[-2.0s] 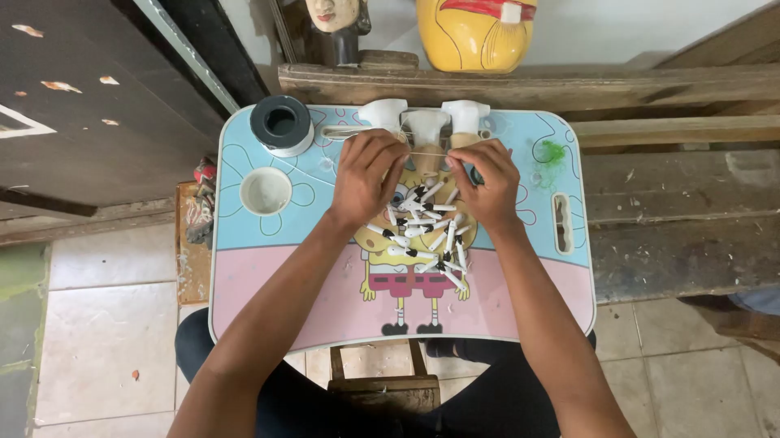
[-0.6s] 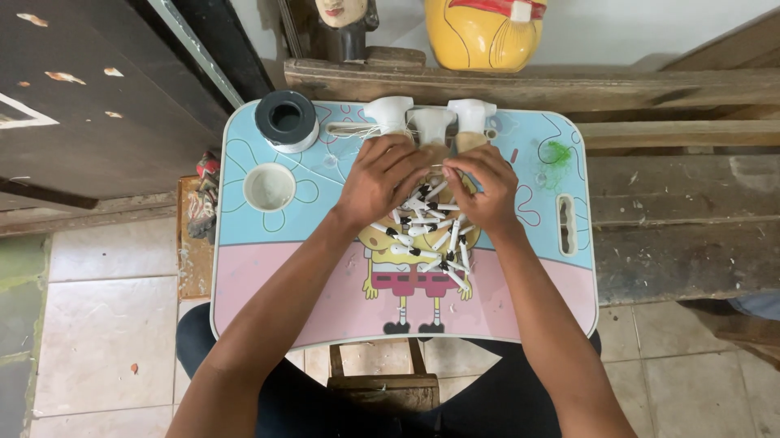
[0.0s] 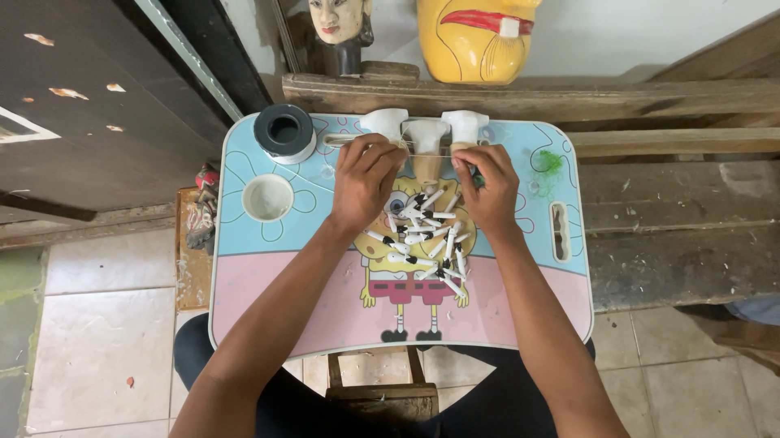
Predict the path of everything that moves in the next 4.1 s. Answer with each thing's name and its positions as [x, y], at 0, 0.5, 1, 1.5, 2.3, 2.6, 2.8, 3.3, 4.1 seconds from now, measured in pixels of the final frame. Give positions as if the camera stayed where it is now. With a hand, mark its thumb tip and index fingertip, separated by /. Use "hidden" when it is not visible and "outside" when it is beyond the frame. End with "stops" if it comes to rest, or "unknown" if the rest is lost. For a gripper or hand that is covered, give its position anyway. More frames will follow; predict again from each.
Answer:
tangle of green thread: [548, 162] [548, 162] [548, 162] [548, 162] [505, 166] [461, 188] [444, 193] [436, 202] [421, 189]
left hand: [402, 156]/[406, 155] [394, 151]/[397, 149] [396, 155]/[399, 146] [398, 159]/[405, 150] [406, 168]/[414, 161] [434, 202]/[425, 169] [440, 219]/[433, 173] [425, 190]/[427, 183] [415, 178]/[420, 174]
right hand: [457, 156]/[453, 153] [464, 152]/[461, 149] [464, 153]/[461, 150] [525, 155]/[538, 137] [505, 147]/[503, 136] [468, 166]/[472, 160] [453, 174]/[452, 175] [431, 181]/[432, 179] [435, 175]/[432, 169]

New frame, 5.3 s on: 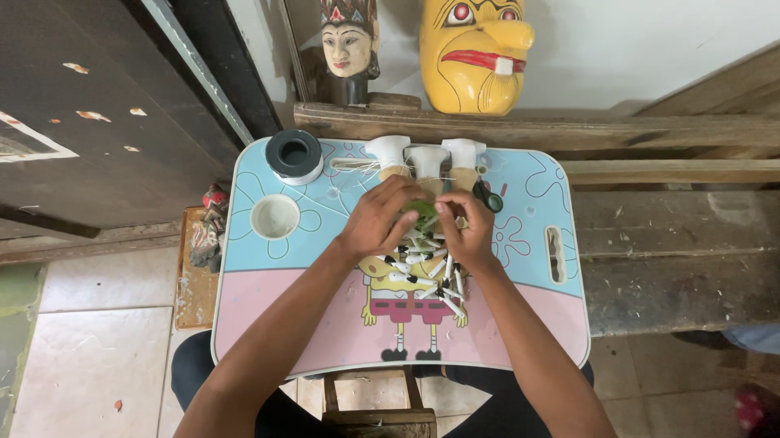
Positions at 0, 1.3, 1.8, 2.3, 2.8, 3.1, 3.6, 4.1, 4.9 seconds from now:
black-handled scissors: [486, 193] [486, 193] [486, 193] [486, 193] [486, 193] [486, 193] [481, 194] [507, 184] [421, 232]
left hand: [419, 214]/[428, 198] [419, 198]/[424, 193] [410, 189]/[412, 189] [412, 194]/[412, 195] [414, 196]/[414, 198] [413, 195]/[412, 195] [412, 193]/[413, 194] [409, 194]/[409, 200] [402, 187]/[404, 194]
right hand: [440, 204]/[436, 200] [471, 185]/[467, 184] [474, 183]/[467, 186] [478, 182]/[476, 181] [472, 183]/[471, 177] [483, 183]/[479, 175] [490, 203]/[490, 186] [512, 202]/[517, 179] [421, 264]/[427, 187]

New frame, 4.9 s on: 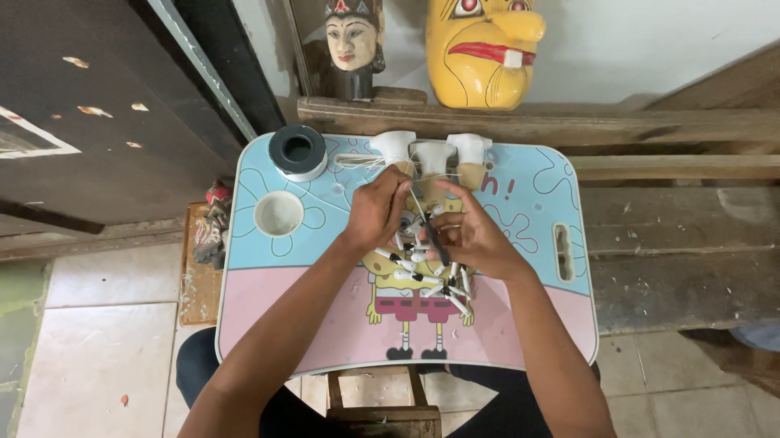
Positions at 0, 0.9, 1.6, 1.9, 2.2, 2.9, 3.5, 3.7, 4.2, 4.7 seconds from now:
black-handled scissors: [430, 231] [432, 225] [433, 230] [431, 232] [431, 226] [435, 221] [436, 218] [437, 218] [448, 212] [451, 226]
left hand: [409, 184]/[411, 191] [411, 187]/[412, 196] [417, 193]/[417, 201] [417, 194]/[416, 200] [420, 191]/[418, 192] [421, 191]/[427, 196] [419, 191]/[426, 197] [419, 191]/[424, 197] [413, 186]/[419, 188] [409, 183]/[416, 184]
right hand: [428, 263]/[435, 184] [426, 254]/[435, 175] [425, 258]/[427, 181] [425, 262]/[427, 191] [428, 256]/[431, 193] [433, 246]/[428, 196] [437, 247]/[432, 203] [438, 246]/[434, 203] [441, 236]/[438, 183] [456, 254]/[448, 189]

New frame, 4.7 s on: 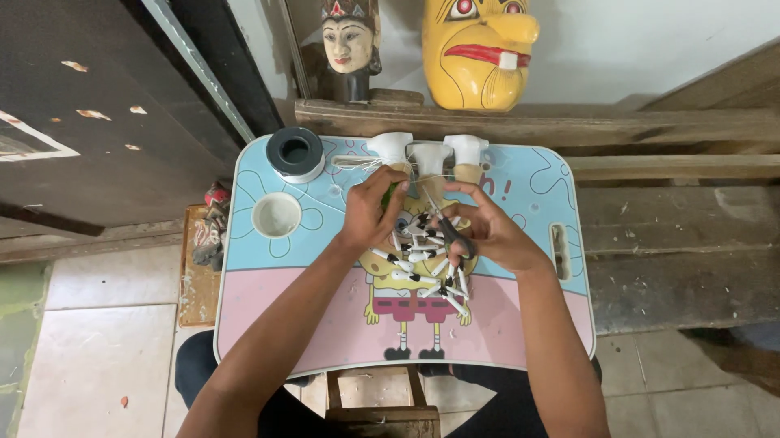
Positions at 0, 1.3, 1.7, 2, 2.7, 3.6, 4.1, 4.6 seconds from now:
tangle of green thread: [389, 196] [417, 210] [428, 215] [535, 164] [532, 188] stops
black-handled scissors: [445, 225] [505, 197] stops
left hand: [405, 183]/[411, 184] [415, 231]/[422, 186] [429, 245]/[438, 180] [422, 220]/[417, 165] [420, 206]/[425, 175] [423, 198]/[426, 190] [434, 207]/[430, 193] [442, 219]/[437, 198]
right hand: [451, 253]/[443, 189] [443, 210]/[449, 189] [434, 210]/[432, 204] [555, 164]/[557, 161] [549, 186]/[547, 144] [455, 195]/[466, 198] [454, 193]/[450, 195] [438, 201]/[436, 199]

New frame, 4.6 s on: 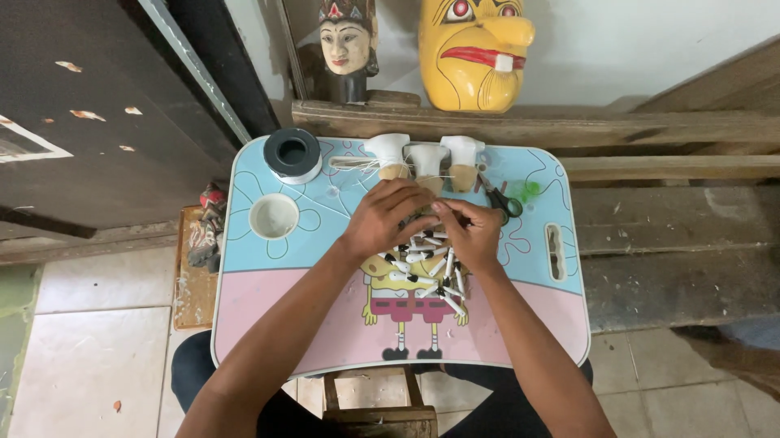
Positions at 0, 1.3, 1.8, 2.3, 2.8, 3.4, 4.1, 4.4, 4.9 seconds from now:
left hand: [440, 220]/[435, 200] [429, 201]/[431, 197] [422, 196]/[424, 192] [424, 191]/[422, 189] [451, 211]/[444, 193] [432, 196]/[433, 193] stops
right hand: [436, 202]/[433, 200] [445, 196]/[443, 194] [450, 195]/[450, 193] [453, 191]/[448, 191] [445, 195]/[442, 197] [447, 194]/[444, 195] [440, 204]/[447, 183] [443, 202]/[446, 189] [444, 196]/[446, 189]

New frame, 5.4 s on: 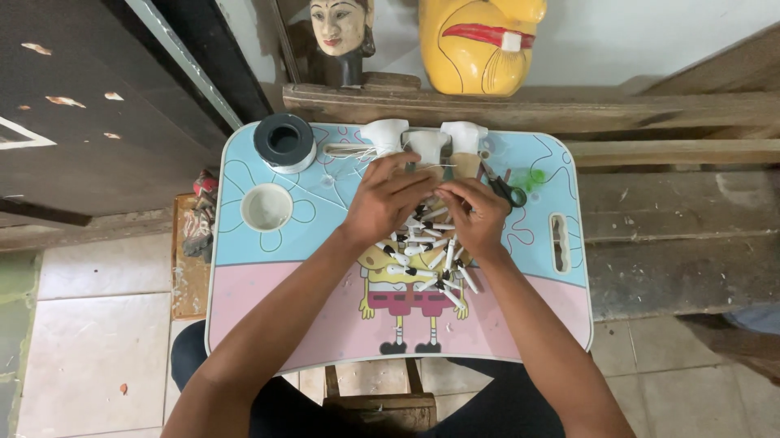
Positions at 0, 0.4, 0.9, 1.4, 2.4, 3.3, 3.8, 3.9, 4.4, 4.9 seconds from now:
small white puppet arm piece: hidden hidden hidden [436, 215] [449, 204] [455, 198] stops
right hand: [439, 186]/[437, 185] [442, 186]/[438, 183] [445, 188]/[445, 179] [441, 224]/[443, 211] [450, 200]/[451, 198] [439, 193]/[437, 183] stops

